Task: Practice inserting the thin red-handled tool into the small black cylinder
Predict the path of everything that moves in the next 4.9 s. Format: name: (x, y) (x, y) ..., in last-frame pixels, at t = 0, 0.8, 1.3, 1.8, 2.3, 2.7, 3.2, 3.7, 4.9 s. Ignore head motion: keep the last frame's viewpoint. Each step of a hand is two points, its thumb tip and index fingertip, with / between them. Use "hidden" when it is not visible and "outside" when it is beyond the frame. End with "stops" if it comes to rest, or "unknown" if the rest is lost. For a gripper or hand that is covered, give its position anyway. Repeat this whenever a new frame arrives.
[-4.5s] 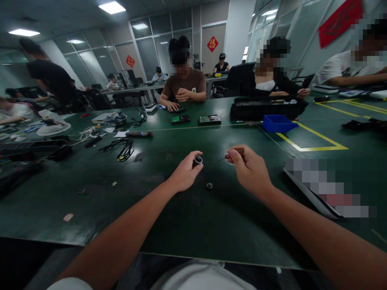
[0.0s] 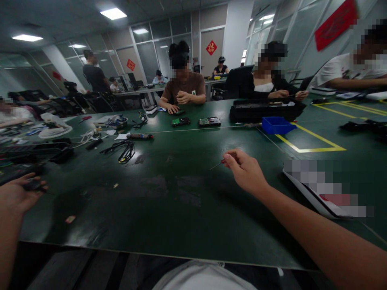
small black cylinder: hidden (160, 154) (197, 163) (195, 164) (198, 166) stops
right hand: (225, 155)/(222, 158) (222, 159)/(219, 158) (219, 162)/(220, 167) (223, 159)/(220, 156) (221, 160)/(220, 160) (220, 164)/(219, 163) (224, 160)/(218, 163) (225, 158)/(220, 159) (228, 152)/(224, 155)

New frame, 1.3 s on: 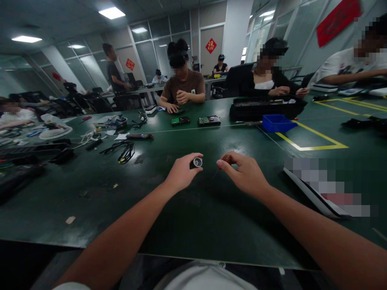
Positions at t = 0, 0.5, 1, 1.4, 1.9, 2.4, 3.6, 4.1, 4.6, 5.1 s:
thin red-handled screwdriver: (219, 166) (218, 160) (217, 161) (216, 163) (217, 163) (219, 163) (221, 158) (220, 160) (221, 158) (223, 157)
right hand: (218, 161)/(219, 166) (222, 158)/(219, 155) (220, 160)/(219, 159) (219, 163)/(218, 162) (223, 159)/(217, 162) (224, 157)/(219, 158) (227, 151)/(224, 155) (224, 155)/(220, 160) (227, 151)/(223, 154) (229, 148)/(225, 152)

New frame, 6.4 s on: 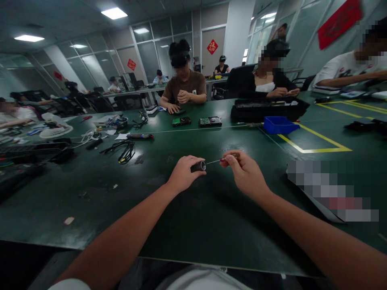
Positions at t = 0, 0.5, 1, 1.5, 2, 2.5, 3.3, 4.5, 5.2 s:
right hand: (227, 154)/(223, 156) (226, 155)/(223, 157) (225, 156)/(222, 158) (226, 155)/(223, 157) (230, 153)/(226, 155) (234, 148)/(230, 153) (227, 153)/(223, 156) stops

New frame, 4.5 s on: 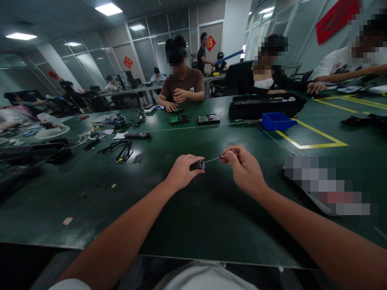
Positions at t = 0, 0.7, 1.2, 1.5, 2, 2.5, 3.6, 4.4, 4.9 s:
small black cylinder: (198, 165) (198, 167) (196, 166) (192, 160) (188, 162) (192, 167) hidden hidden hidden
left hand: (203, 171)/(205, 159) (203, 173)/(206, 160) (201, 171)/(203, 161) (198, 165)/(197, 155) (196, 162)/(196, 161) (199, 169)/(197, 168) unknown

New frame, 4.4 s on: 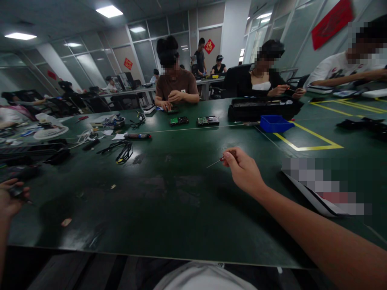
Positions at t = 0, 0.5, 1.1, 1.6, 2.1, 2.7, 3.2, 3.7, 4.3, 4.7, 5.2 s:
small black cylinder: hidden hidden (57, 172) (168, 156) (202, 168) (200, 166) (199, 166) (198, 166) (198, 166) stops
right hand: (225, 153)/(222, 156) (225, 152)/(222, 156) (225, 153)/(222, 156) (223, 155)/(220, 158) (231, 152)/(227, 156) (229, 153)/(225, 153) (225, 153)/(226, 159) (224, 159)/(220, 158) (227, 157)/(223, 156) (226, 154)/(223, 158) (231, 147)/(228, 154)

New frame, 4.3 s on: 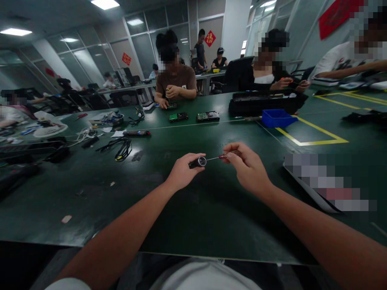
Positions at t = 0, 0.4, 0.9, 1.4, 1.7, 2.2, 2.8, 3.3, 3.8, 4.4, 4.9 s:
small black cylinder: (198, 163) (199, 164) (200, 164) (200, 163) (200, 163) (200, 162) (201, 164) (199, 162) (199, 162) (199, 164) (189, 153)
thin red-handled screwdriver: (221, 156) (222, 158) (227, 155) (224, 153) (223, 156) (223, 153) (227, 152) (221, 154) (228, 150) stops
left hand: (203, 168)/(206, 155) (204, 169)/(207, 157) (204, 170)/(210, 157) (205, 169)/(209, 155) (205, 169)/(208, 155) (204, 168)/(207, 154) (205, 170)/(210, 157) (204, 168)/(207, 154) (203, 168)/(206, 155) (204, 169)/(206, 157) (195, 155)/(194, 149)
right hand: (227, 153)/(223, 152) (226, 150)/(223, 154) (231, 143)/(228, 150) (229, 145)/(225, 150) (226, 150)/(223, 152) (229, 145)/(226, 149) (233, 143)/(228, 149) (225, 149)/(222, 151) (235, 144)/(230, 147) stops

